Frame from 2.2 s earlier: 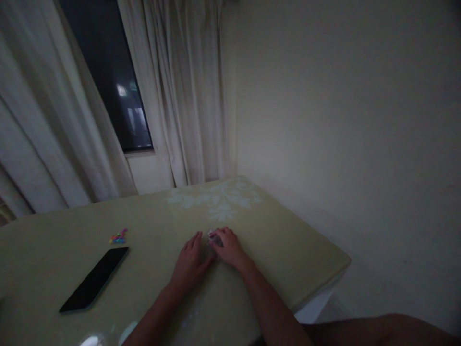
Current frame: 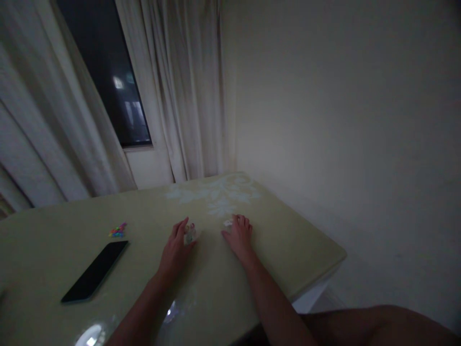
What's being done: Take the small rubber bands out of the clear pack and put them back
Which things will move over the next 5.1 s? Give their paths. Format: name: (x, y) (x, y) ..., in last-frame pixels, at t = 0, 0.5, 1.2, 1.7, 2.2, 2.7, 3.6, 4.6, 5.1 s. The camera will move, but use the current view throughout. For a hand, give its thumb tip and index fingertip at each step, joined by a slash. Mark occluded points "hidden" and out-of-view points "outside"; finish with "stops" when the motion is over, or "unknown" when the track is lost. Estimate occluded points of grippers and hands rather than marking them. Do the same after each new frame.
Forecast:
small clear plastic box: (189, 234) hidden hidden (179, 234) (183, 241) stops
bunch of pastel rubber bands: hidden hidden hidden (200, 248) (208, 247) (202, 244) (205, 245) (208, 240) (209, 241)
left hand: (191, 239)/(188, 218) (190, 243)/(205, 225) (188, 239)/(200, 223) (185, 234)/(174, 223) (181, 245)/(174, 230) (204, 255)/(207, 242) (198, 260)/(200, 239) (196, 257)/(198, 240) (203, 249)/(206, 235)
right hand: (224, 231)/(230, 218) (215, 237)/(215, 229) (210, 240)/(202, 233) (194, 253)/(196, 245) (204, 245)/(206, 229) (205, 247)/(200, 246) (204, 256)/(204, 234) (210, 236)/(205, 226) (208, 245)/(201, 235)

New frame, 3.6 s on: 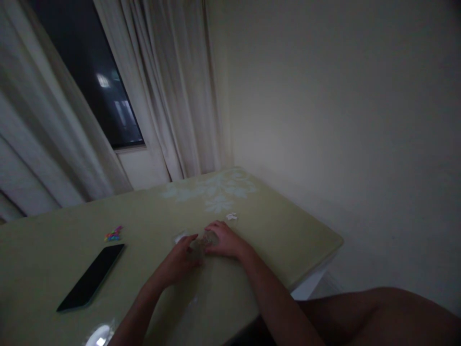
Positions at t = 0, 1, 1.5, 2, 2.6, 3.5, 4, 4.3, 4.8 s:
bunch of pastel rubber bands: (204, 242) (206, 237) (207, 238) (205, 241) (202, 241) (204, 240) (202, 234) (209, 234) (204, 235)
left hand: (198, 257)/(198, 236) (195, 254)/(197, 238) (202, 246)/(205, 232) (196, 250)/(197, 243) (200, 241)/(204, 241) (201, 243)/(204, 239) (195, 235)/(200, 231) (197, 247)/(198, 234) (198, 240)/(204, 239)
right hand: (204, 252)/(203, 231) (208, 233)/(203, 223) (207, 242)/(199, 233) (207, 242)/(199, 236) (207, 237)/(202, 239) (204, 244)/(200, 240) (206, 231)/(200, 231) (206, 242)/(204, 226) (205, 238)/(201, 238)

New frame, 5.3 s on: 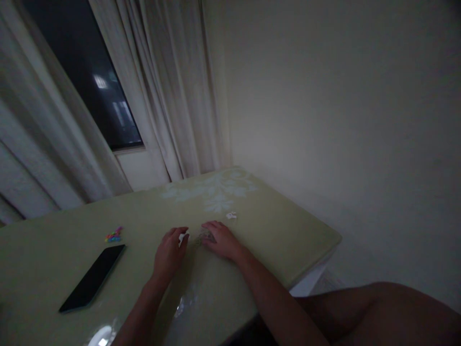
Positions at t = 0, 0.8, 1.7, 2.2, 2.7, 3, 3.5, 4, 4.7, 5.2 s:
small clear plastic box: (183, 237) (191, 239) (197, 236) stops
bunch of pastel rubber bands: (206, 236) (209, 242) hidden hidden hidden hidden hidden hidden (215, 241) (215, 241)
left hand: (186, 234)/(188, 230) (191, 238)/(196, 236) (192, 246)/(196, 250) (194, 242)/(198, 245) (196, 234)/(200, 233) (198, 236)/(202, 233) (184, 229)/(186, 225) (196, 233)/(197, 231) (194, 230)/(193, 231) (194, 232)/(194, 231)
right hand: (203, 242)/(201, 226) (209, 231)/(203, 232) (204, 243)/(203, 239) (207, 234)/(206, 235) (202, 230)/(202, 232) (199, 232)/(200, 233) (193, 259)/(194, 255) (201, 229)/(202, 232) (216, 228)/(214, 229) (214, 233)/(213, 232)

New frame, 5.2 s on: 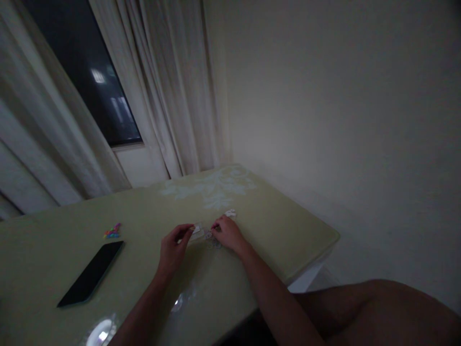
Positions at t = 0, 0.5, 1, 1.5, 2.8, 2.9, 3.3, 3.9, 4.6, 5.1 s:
bunch of yellow rubber bands: hidden hidden (202, 234) (197, 231) (200, 233) (200, 233) (202, 235) (199, 232) (202, 228) (201, 224)
left hand: (193, 230)/(193, 228) (194, 230)/(194, 229) (201, 236)/(203, 232) (196, 232)/(200, 231) (198, 234)/(201, 232) (199, 234)/(202, 233) (198, 235)/(203, 231) (199, 232)/(198, 232) (192, 233)/(193, 228) (195, 238)/(197, 240)
right hand: (213, 231)/(212, 230) (214, 229)/(212, 229) (204, 232)/(204, 232) (218, 222)/(217, 223) (221, 224)/(221, 226) (214, 224)/(214, 225) (203, 232)/(204, 233) (195, 237)/(200, 232) (201, 230)/(204, 230) (200, 227)/(203, 227)

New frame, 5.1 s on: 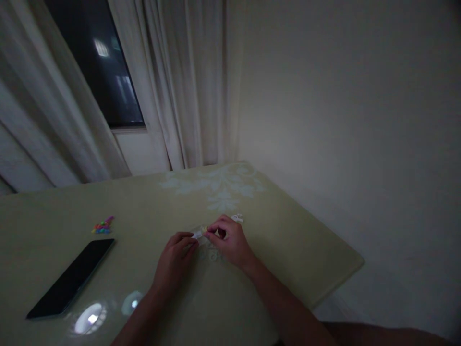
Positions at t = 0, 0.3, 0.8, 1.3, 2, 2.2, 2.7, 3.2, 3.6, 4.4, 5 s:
bunch of yellow rubber bands: (205, 230) (201, 217) (197, 220) (195, 229) stops
left hand: (195, 242)/(197, 244) (198, 247)/(201, 248) (198, 250)/(203, 250) (195, 250)/(196, 256) (202, 262)/(207, 268) (204, 261)/(208, 266) (204, 258)/(208, 264) (195, 259)/(196, 264) (201, 259)/(201, 268) (205, 262)/(216, 253) (206, 261)/(210, 258)
right hand: (203, 234)/(206, 234) (202, 221)/(204, 221) (199, 223)/(201, 222) (196, 230)/(199, 232) (213, 231)/(214, 232) (229, 259)/(228, 254) (223, 260)/(224, 257) (225, 252)/(225, 249) (227, 250)/(226, 249) (218, 262)/(218, 259) (219, 262)/(220, 262)

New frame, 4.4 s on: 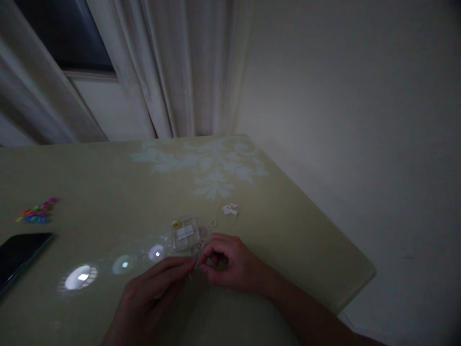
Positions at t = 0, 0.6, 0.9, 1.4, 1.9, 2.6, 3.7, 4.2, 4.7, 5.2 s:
bunch of pale blue rubber bands: (194, 266) (189, 271) (190, 272) (193, 272) (191, 273) (192, 274) (199, 277) (190, 275) (190, 273) (191, 269)
left hand: (183, 275)/(198, 264) (184, 272)/(190, 267) (183, 272)/(189, 267) (185, 273)/(195, 267) (184, 275)/(190, 270) (184, 275)/(195, 270) (186, 280)/(201, 274) (184, 277)/(190, 272) (185, 274)/(190, 267) (183, 272)/(190, 266)
right hand: (201, 274)/(200, 269) (203, 264)/(205, 262) (206, 255)/(208, 254) (194, 276)/(197, 270) (206, 264)/(207, 258) (204, 267)/(206, 257) (200, 273)/(201, 268) (197, 254)/(196, 250) (195, 256)/(198, 252) (198, 251)/(198, 255)

